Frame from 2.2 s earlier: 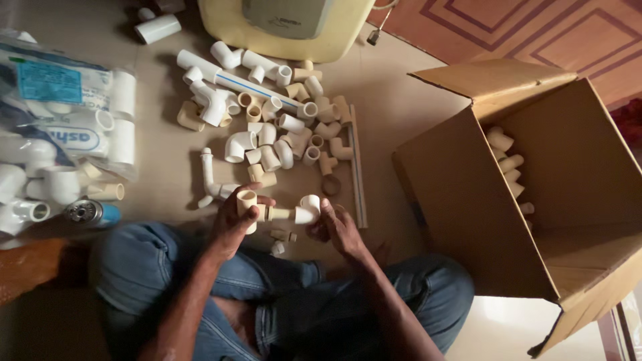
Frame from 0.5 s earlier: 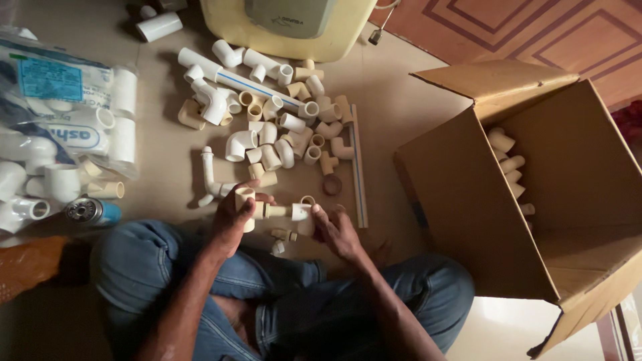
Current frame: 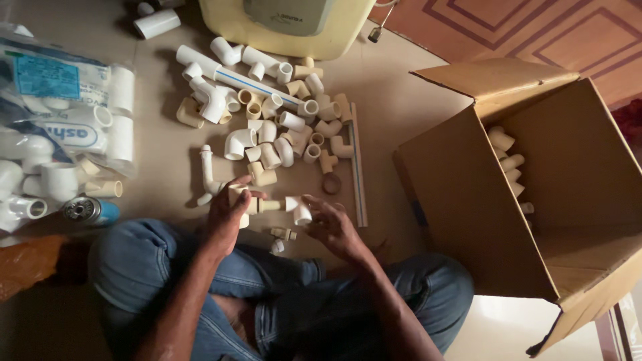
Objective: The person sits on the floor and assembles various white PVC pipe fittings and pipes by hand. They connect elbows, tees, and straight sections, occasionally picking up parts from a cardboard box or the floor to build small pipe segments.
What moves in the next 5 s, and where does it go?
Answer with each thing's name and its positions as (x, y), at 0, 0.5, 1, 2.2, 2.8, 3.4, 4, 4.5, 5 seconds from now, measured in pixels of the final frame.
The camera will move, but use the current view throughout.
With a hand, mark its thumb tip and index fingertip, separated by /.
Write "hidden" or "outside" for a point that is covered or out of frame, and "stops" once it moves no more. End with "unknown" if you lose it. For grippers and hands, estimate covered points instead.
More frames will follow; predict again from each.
cream PVC tee and white elbow assembly: (270, 206) (276, 211) (273, 210) (273, 208) (280, 213) (274, 205) (280, 223) (292, 238) (276, 217)
left hand: (249, 192)/(251, 178) (253, 198)/(258, 183) (248, 197)/(256, 181) (246, 195)/(257, 183) (267, 211)/(261, 190) (257, 193)/(252, 189) (265, 208)/(265, 211) (289, 259)/(274, 226) (253, 204)/(258, 208)
right hand: (307, 229)/(304, 199) (320, 205)/(318, 194) (319, 207)/(311, 235) (304, 220)/(304, 202) (317, 207)/(314, 230) (309, 218)/(316, 193) (305, 223)/(311, 204) (315, 212)/(308, 222) (295, 235)/(307, 201)

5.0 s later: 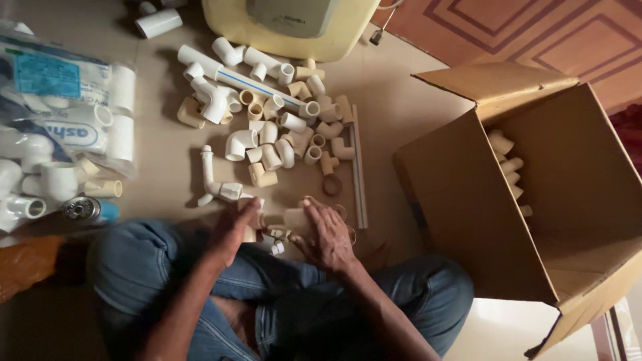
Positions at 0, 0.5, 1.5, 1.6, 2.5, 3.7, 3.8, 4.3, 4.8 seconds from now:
cream PVC tee and white elbow assembly: (276, 219) (277, 223) (286, 238) (287, 237) (285, 245) (278, 238) (277, 235) (272, 242) (274, 259)
left hand: (253, 206)/(258, 209) (262, 217)/(264, 205) (272, 222)/(277, 236) (272, 219)/(277, 236) (283, 249)/(270, 237) (263, 223)/(264, 234) (262, 220)/(258, 223) (274, 244)/(259, 234) (256, 213)/(277, 234)
right hand: (295, 237)/(308, 202) (298, 232)/(304, 212) (300, 234)/(307, 216) (300, 233)/(311, 215) (307, 249)/(303, 217) (289, 235)/(299, 239) (291, 230)/(294, 238) (297, 225)/(289, 240) (285, 281)/(304, 254)

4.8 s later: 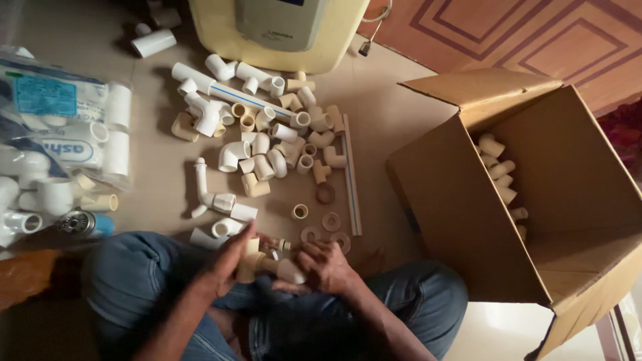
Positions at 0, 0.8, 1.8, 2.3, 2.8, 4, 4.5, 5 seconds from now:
cream PVC tee and white elbow assembly: (268, 265) (269, 250) (271, 282) (281, 300) (279, 312) (258, 223) (269, 230) (272, 231)
left hand: (250, 220)/(272, 240) (259, 231)/(248, 233) (282, 269)/(287, 263) (289, 310)/(291, 309) (288, 293)/(291, 292) (252, 206)/(239, 211) (252, 208)/(246, 206) (276, 220)/(262, 201)
right hand: (278, 287)/(297, 260) (287, 239)/(289, 255) (263, 296)/(261, 269) outside/(243, 338) (271, 323)/(280, 312) (313, 231)/(324, 199) (284, 237)/(300, 205) (295, 237)/(284, 221)

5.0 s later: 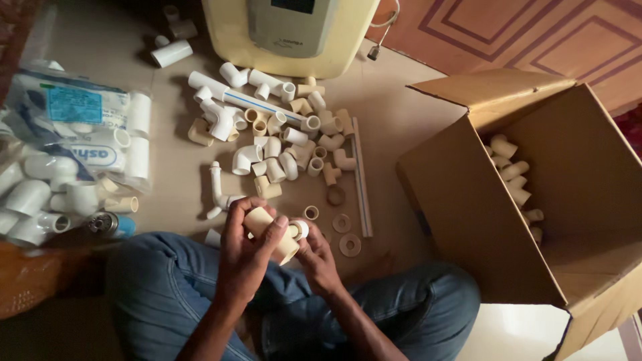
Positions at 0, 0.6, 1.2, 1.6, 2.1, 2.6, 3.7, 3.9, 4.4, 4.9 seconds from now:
cream PVC tee and white elbow assembly: (279, 234) (284, 232) (285, 227) (265, 255) (257, 260) (264, 252) (267, 257) (264, 257) (264, 265) outside
left hand: (281, 222)/(268, 204) (297, 232)/(278, 212) (260, 236)/(260, 210) (237, 240)/(254, 232) (256, 233)/(251, 243) (256, 227)/(249, 234) (258, 231)/(246, 233) (253, 231)/(241, 231) (261, 243)/(250, 239) outside/(276, 344)
right hand: (302, 240)/(292, 224) (309, 230)/(285, 231) (311, 233)/(308, 212) (293, 267)/(293, 234) (292, 272)/(286, 247) (292, 251)/(285, 236) (294, 269)/(286, 250) (291, 272)/(287, 252) (273, 284)/(277, 265) outside/(271, 352)

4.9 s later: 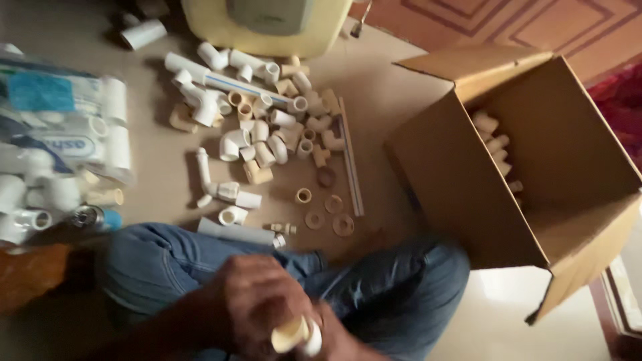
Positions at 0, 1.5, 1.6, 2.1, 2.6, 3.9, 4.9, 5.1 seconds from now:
cream PVC tee and white elbow assembly: (298, 335) (288, 253) (292, 245) (295, 221) (297, 224) (311, 238) (282, 222) (281, 221)
left hand: (304, 334)/(295, 316) (293, 241)/(295, 232) (289, 235)/(291, 225) (281, 204)/(269, 208) (292, 214)/(281, 214) (312, 277)/(301, 232) (238, 204)/(262, 212) (234, 202)/(259, 212)
right hand: (287, 338)/(282, 330) (290, 251)/(295, 251) (297, 241)/(304, 240) (319, 202)/(318, 212) (317, 205)/(317, 207) (339, 200)/(332, 206) (326, 210)/(307, 198) (306, 222)/(302, 198)

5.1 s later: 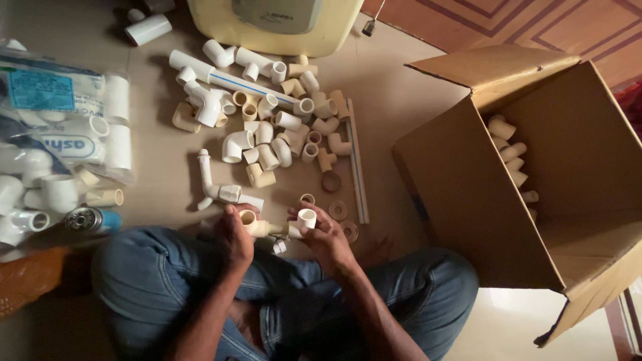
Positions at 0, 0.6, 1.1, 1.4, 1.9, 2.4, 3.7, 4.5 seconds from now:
cream PVC tee and white elbow assembly: (277, 228) (280, 225) (300, 229) (305, 244) (313, 246) (314, 248) (304, 209) (300, 183)
left hand: (228, 207)/(254, 216) (262, 233)/(261, 211) (302, 247)/(284, 228) (311, 251)/(294, 238) (309, 237)/(298, 238) (308, 236)/(296, 244) (283, 219)/(281, 199) (275, 199)/(270, 178)
right hand: (303, 229)/(300, 203) (301, 236)/(303, 213) (342, 198)/(318, 204) (345, 202)/(328, 218) (367, 222)/(344, 225) (378, 242)/(349, 225) (327, 214)/(329, 202) (335, 201)/(332, 179)

